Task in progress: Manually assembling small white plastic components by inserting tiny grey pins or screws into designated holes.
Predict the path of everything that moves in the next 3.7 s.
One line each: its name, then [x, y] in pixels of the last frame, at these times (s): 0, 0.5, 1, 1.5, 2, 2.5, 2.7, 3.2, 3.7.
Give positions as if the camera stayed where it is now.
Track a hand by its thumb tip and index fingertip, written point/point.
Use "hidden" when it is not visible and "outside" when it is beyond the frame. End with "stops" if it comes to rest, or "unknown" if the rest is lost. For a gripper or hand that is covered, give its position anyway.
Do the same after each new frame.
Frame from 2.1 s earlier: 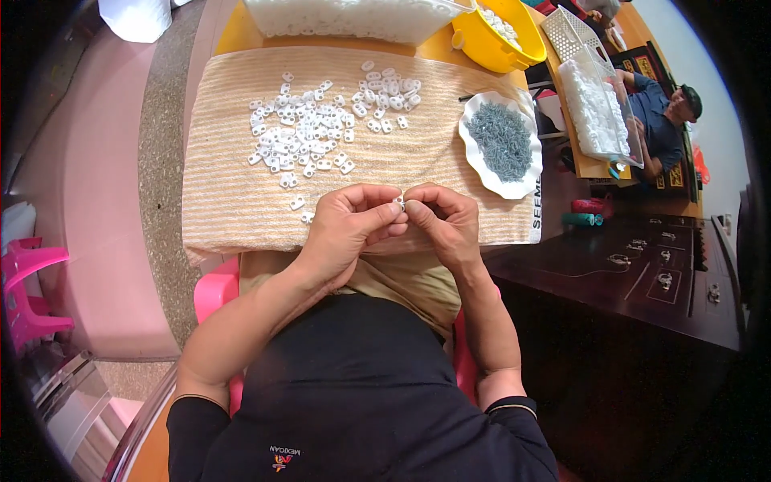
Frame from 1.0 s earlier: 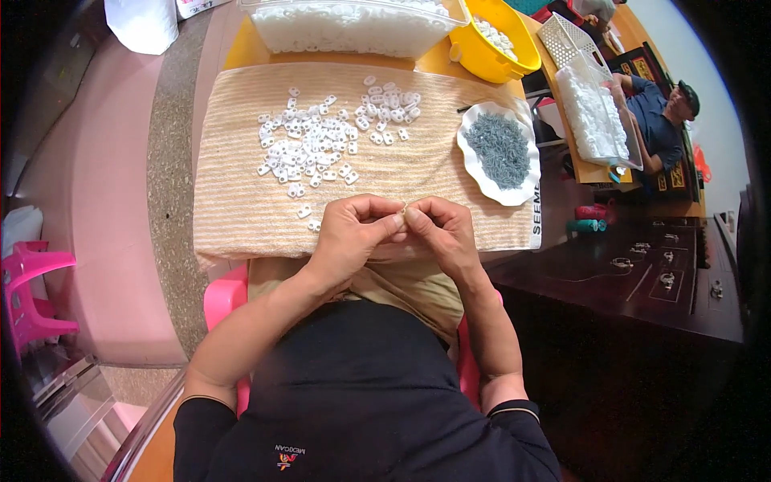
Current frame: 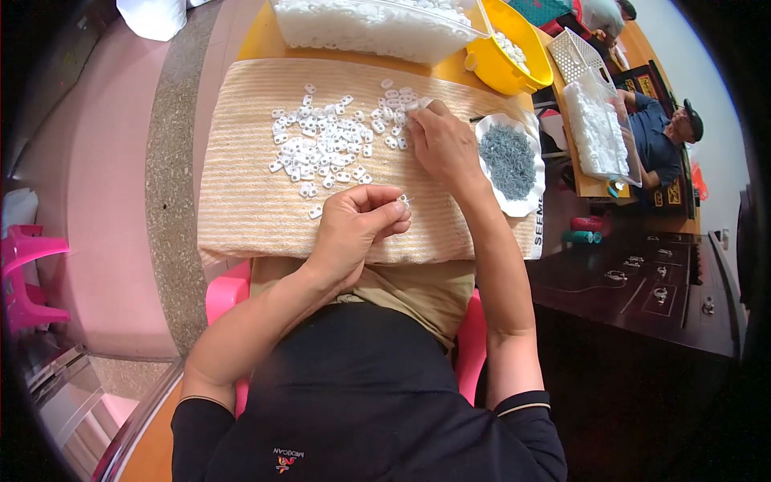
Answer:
white two-hole plastic cap: hidden hidden hidden hidden [422, 144] [422, 178] [409, 191] [402, 195] [402, 193]
right hand: [416, 125]/[417, 120] [413, 134]/[418, 130] [413, 138]/[419, 134] [436, 141]/[428, 126] [426, 153]/[425, 143] [430, 184]/[420, 169] [419, 196]/[409, 182] [408, 203]/[397, 186] [409, 201]/[399, 185]

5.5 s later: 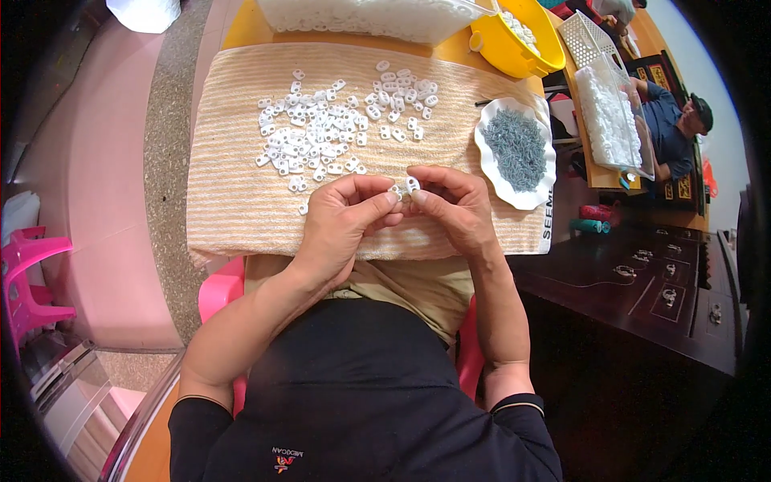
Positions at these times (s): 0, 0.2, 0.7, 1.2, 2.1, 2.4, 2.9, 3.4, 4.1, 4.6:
white plastic housing piece: hidden [397, 191] [398, 192] [400, 194] [408, 202] [408, 199] [410, 208] [397, 189] [388, 190] [390, 186]
white two-hole plastic cap: [412, 184] [410, 187] [406, 192] [407, 193] [412, 201] [412, 197] [410, 207] [397, 189] [388, 190] [390, 186]
right hand: [418, 196]/[409, 172] [414, 197]/[406, 175] [411, 201]/[402, 178] [412, 203]/[402, 181] [416, 211]/[408, 188] [416, 208]/[405, 187] [416, 219]/[404, 194] [391, 211]/[395, 176] [393, 199]/[391, 177] [386, 200]/[391, 172]

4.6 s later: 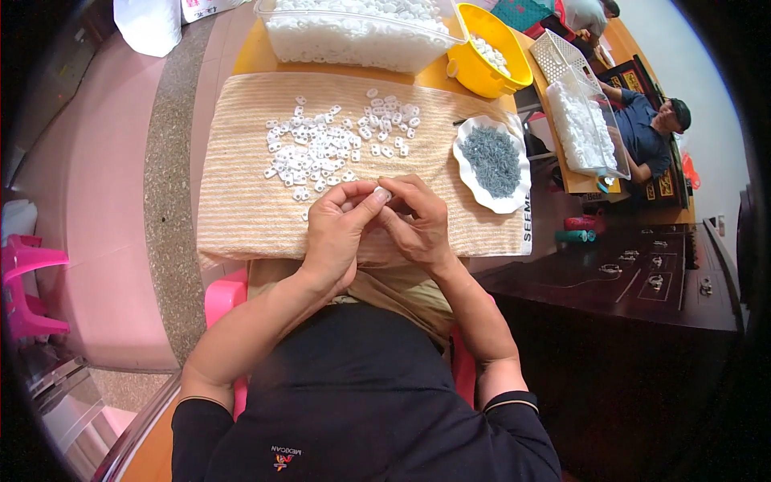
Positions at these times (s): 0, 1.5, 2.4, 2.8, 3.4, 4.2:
white plastic housing piece: [382, 194] [387, 199] [519, 60] hidden hidden hidden
white two-hole plastic cap: [382, 194] [387, 199] [519, 60] hidden hidden hidden
white plastic housing piece: [411, 133] [411, 133] [411, 133] [411, 133] [406, 143] [401, 205]
left hand: [378, 193]/[377, 186] [376, 195]/[379, 189] [383, 202]/[386, 198] [388, 203]/[390, 199] [383, 197]/[386, 192] [395, 208]/[399, 197]
right hand: [378, 208]/[382, 182] [381, 212]/[383, 187] [521, 64]/[530, 58] [421, 139]/[420, 132] [414, 143]/[418, 142] [411, 204]/[402, 204]

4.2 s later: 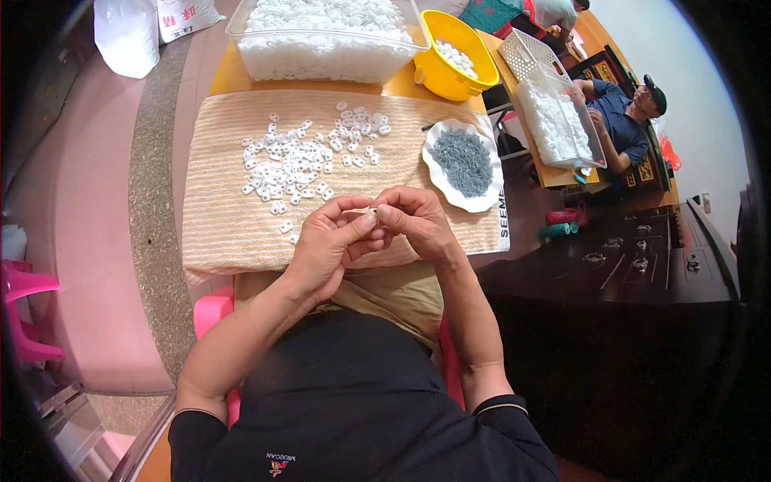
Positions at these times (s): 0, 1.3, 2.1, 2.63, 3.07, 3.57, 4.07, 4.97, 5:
tiny grey pin: hidden hidden hidden hidden [392, 214] [378, 221] stops
left hand: [368, 215]/[371, 204] [371, 211]/[375, 213] [371, 213]/[373, 216] [371, 214]/[373, 217] [371, 217]/[373, 218] [374, 220]/[372, 221] [367, 216]/[368, 215] stops
right hand: [383, 209]/[374, 211] [453, 165]/[455, 164] [450, 172]/[447, 167] [456, 169]/[453, 168] [405, 217]/[404, 213] [387, 231]/[386, 225] [378, 225]/[375, 219] [383, 221]/[378, 220] [383, 221]/[378, 220]

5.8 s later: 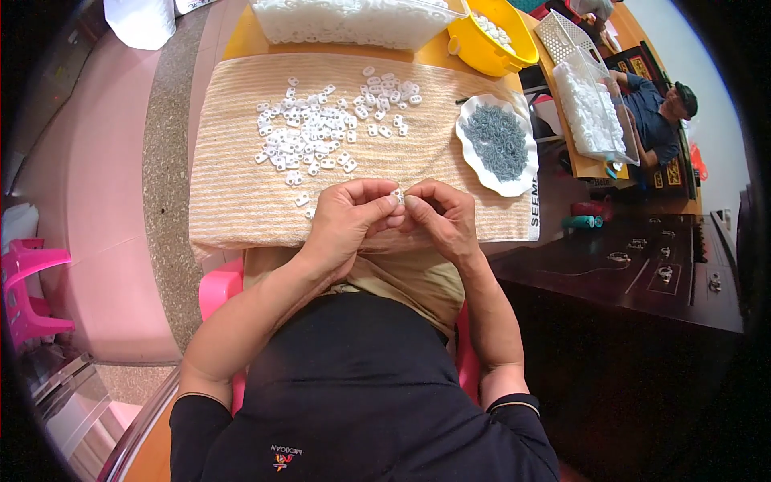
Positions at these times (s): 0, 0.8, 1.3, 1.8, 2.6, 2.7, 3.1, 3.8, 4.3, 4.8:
white two-hole plastic cap: hidden hidden hidden hidden [412, 98] [410, 99] [412, 115] [416, 148] [413, 165] [408, 182]
tiny grey pin: [402, 195] [402, 199] [400, 199] [396, 188] stops
left hand: [393, 196]/[395, 190] [395, 199]/[398, 192] [396, 201]/[399, 195] [393, 192]/[395, 185] [389, 189]/[391, 181] [389, 190]/[392, 182] [387, 187]/[389, 181] stops
right hand: [409, 200]/[404, 200] [407, 202]/[402, 201] [406, 200]/[399, 205] [419, 178]/[408, 176] [416, 102]/[417, 95] [415, 103]/[414, 93] [422, 118]/[421, 104] [423, 151]/[424, 144] [419, 174]/[415, 156] [411, 191]/[403, 171]

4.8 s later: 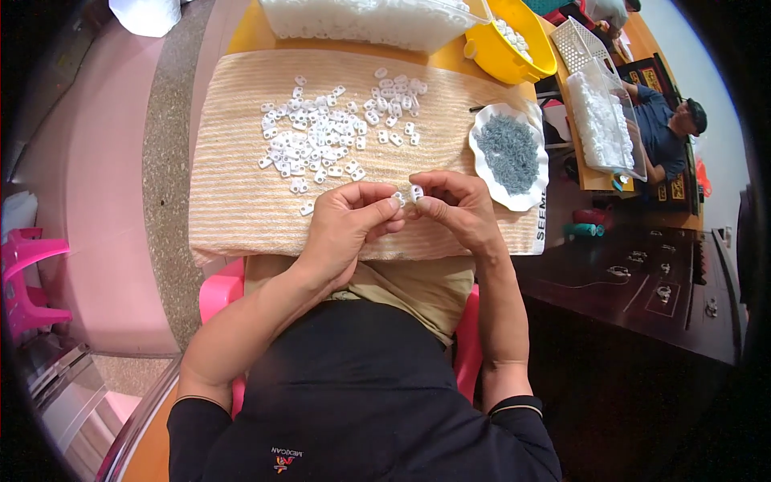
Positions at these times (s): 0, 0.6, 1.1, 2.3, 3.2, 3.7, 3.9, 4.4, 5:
white plastic housing piece: [399, 199] [400, 199] [399, 200] [401, 205] [407, 209] [412, 215] [413, 217] [426, 200] hidden
white two-hole plastic cap: [417, 193] [413, 196] [409, 200] [409, 203] [412, 208] [416, 213] [415, 214] [426, 200] hidden
left hand: [392, 199]/[396, 193] [393, 200]/[397, 195] [396, 203]/[399, 197] [397, 206]/[397, 199] [399, 212]/[401, 204] [407, 216]/[399, 211] [408, 221]/[399, 219] [406, 205]/[406, 208] [402, 206]/[402, 205]
right hand: [420, 202]/[413, 181] [417, 203]/[408, 184] [412, 211]/[403, 190] [414, 213]/[402, 193] [418, 218]/[405, 197] [420, 223]/[404, 204] [420, 228]/[406, 209] [426, 202]/[423, 201] [472, 93]/[469, 86]

